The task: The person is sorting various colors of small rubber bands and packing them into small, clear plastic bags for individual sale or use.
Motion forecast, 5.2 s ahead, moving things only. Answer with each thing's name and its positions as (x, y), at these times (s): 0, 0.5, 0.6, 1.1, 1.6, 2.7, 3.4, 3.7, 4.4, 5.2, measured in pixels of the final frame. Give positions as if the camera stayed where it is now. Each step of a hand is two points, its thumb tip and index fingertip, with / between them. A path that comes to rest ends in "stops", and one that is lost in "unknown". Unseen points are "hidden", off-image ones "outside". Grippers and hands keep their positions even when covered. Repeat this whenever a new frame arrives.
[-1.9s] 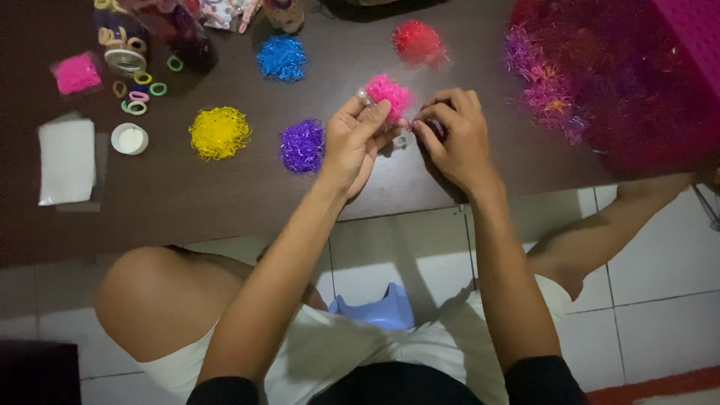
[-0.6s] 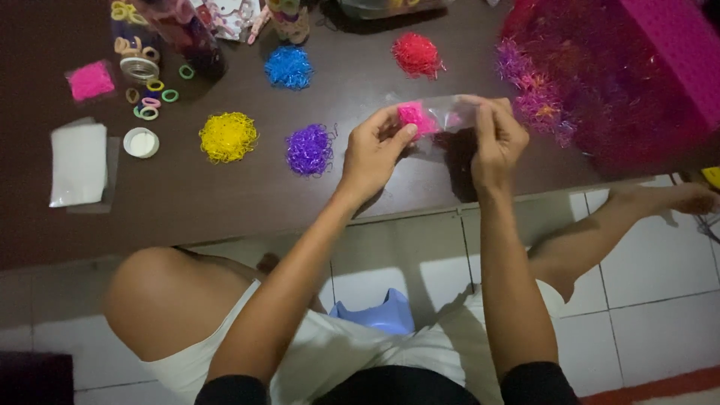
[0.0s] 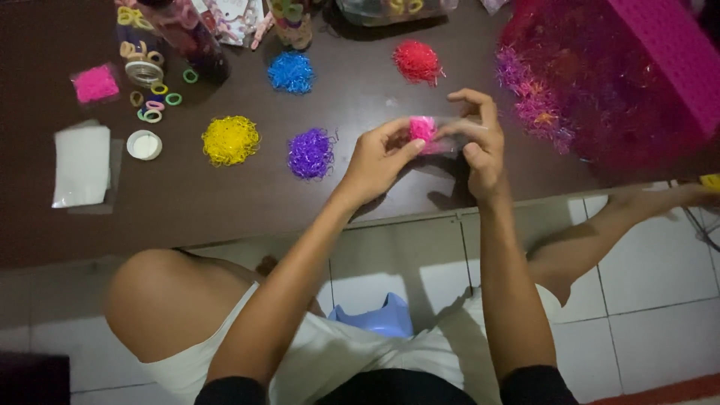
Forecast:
clear bag of pink rubber bands: (428, 133) (425, 130) (424, 130) (426, 135) (391, 108) stops
few loose pink rubber bands: (429, 138) (429, 138) (429, 138) (429, 138) (429, 138) (429, 138) (429, 138) (429, 152) (427, 148) (427, 143)
left hand: (428, 143)/(426, 121) (424, 136)/(424, 118) (425, 137)/(426, 120) (425, 140)/(423, 121) (389, 107)/(392, 102) stops
right hand: (465, 148)/(435, 135) (474, 141)/(439, 127) (455, 149)/(430, 128) (467, 144)/(439, 128) (451, 127)/(457, 116) (417, 144)/(416, 143) (449, 144)/(445, 134) (427, 147)/(432, 138) (426, 140)/(429, 141) (438, 137)/(435, 130)

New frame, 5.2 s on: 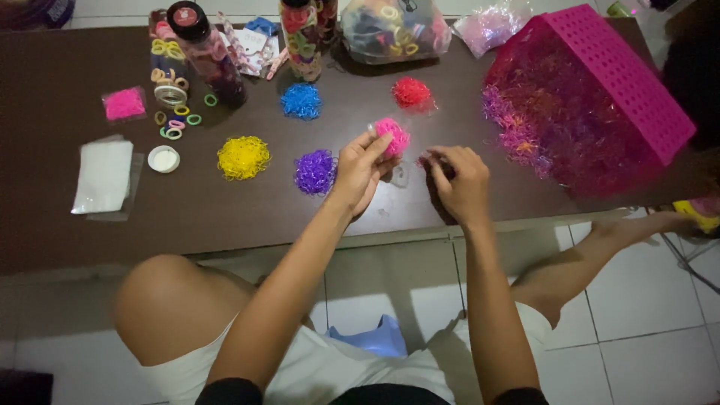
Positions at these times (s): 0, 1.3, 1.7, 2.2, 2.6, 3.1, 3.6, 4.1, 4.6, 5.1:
right hand: (431, 160)/(429, 154) (451, 161)/(443, 153) (452, 176)/(439, 168) (440, 169)/(444, 169) (425, 149)/(425, 151) (428, 158)/(425, 156) (425, 162)/(420, 161) (424, 161)/(426, 157) (426, 157)/(430, 158) (430, 157)/(433, 160)

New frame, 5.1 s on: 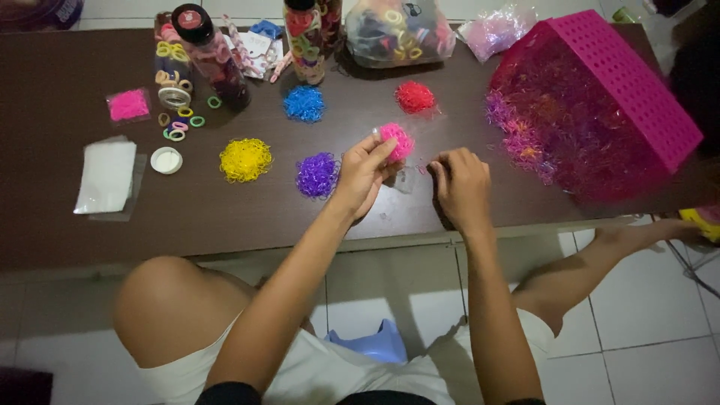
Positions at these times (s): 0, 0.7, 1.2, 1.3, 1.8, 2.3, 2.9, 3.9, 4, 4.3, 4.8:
clear bag of pink rubber bands: (397, 141) (397, 142) (398, 140) (398, 141) (404, 144) (416, 154) (427, 161) (428, 165) (428, 165) (423, 161) (417, 160)
few loose pink rubber bands: (424, 169) (423, 170) (423, 170) (423, 170) hidden hidden (477, 163) (460, 162) (455, 162) hidden hidden
left hand: (393, 140)/(397, 134) (395, 140)/(399, 133) (394, 140)/(398, 134) (394, 140)/(398, 135) (401, 146)/(403, 137) (414, 153)/(414, 142) (429, 171)/(426, 155) (428, 175)/(431, 155) (428, 173)/(430, 153) stops
right hand: (433, 161)/(436, 164) (435, 161)/(438, 163) (437, 162)/(438, 163) (438, 162)/(439, 162) (443, 162)/(443, 156) (445, 159)/(445, 158) (475, 167)/(478, 162) (460, 168)/(463, 155) (457, 167)/(459, 152) (469, 144)/(451, 148) (433, 168)/(424, 161)

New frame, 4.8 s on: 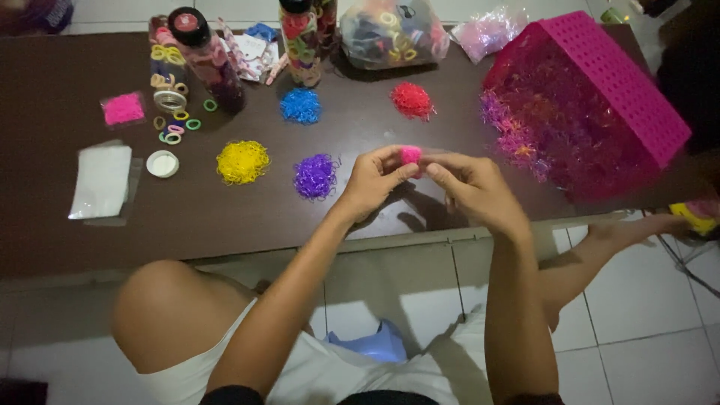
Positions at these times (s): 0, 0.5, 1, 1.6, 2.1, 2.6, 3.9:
clear bag of pink rubber bands: (415, 160) (407, 151) (396, 141) (403, 143) (407, 146) stops
left hand: (423, 169)/(423, 152) (413, 153)/(413, 139) (394, 140)/(394, 134) (402, 144)/(401, 133) (407, 147)/(407, 135) (409, 148)/(410, 136) (413, 155)/(413, 141)
right hand: (431, 167)/(421, 160) (497, 124)/(472, 126) (418, 169)/(420, 155) (467, 133)/(464, 137) (449, 123)/(445, 121) (422, 141)/(410, 145) (430, 138)/(412, 155)

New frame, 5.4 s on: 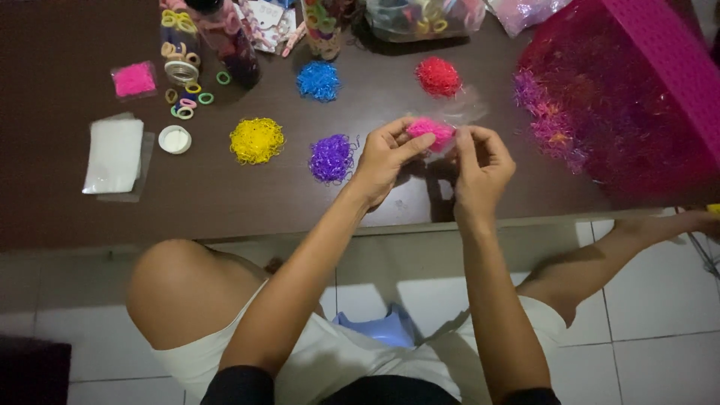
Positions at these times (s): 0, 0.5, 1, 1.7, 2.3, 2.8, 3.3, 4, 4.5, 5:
clear bag of pink rubber bands: (434, 133) (436, 153) (445, 172) (449, 176) (454, 158) (454, 155) (450, 154) (454, 151) (291, 122) (145, 96)
left hand: (434, 137)/(431, 121) (436, 131)/(435, 125) (455, 160)/(448, 148) (443, 143)/(436, 143) (447, 143)/(442, 122) (446, 144)/(441, 121) (453, 168)/(455, 145) (454, 158)/(453, 139) unknown
right hand: (460, 129)/(456, 133) (458, 144)/(458, 146) (459, 165)/(462, 168) (465, 168)/(465, 173) (473, 150)/(501, 118) (468, 151)/(473, 136) (455, 162)/(470, 139) (454, 162)/(472, 143) (455, 166)/(460, 149) (458, 163)/(464, 145)

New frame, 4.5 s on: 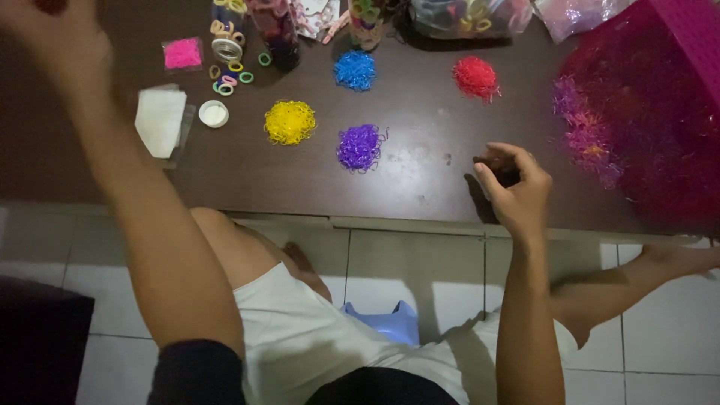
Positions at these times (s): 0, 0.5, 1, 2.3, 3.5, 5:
clear bag of pink rubber bands: (323, 108) (186, 71) stops
empty clear plastic bag: (160, 121) (160, 121) (160, 121) (157, 114) hidden (431, 165)
right hand: (479, 167)/(486, 150) (482, 164)/(490, 146) (506, 161)/(510, 150) (504, 162)/(507, 155) outside (446, 125)/(456, 107)

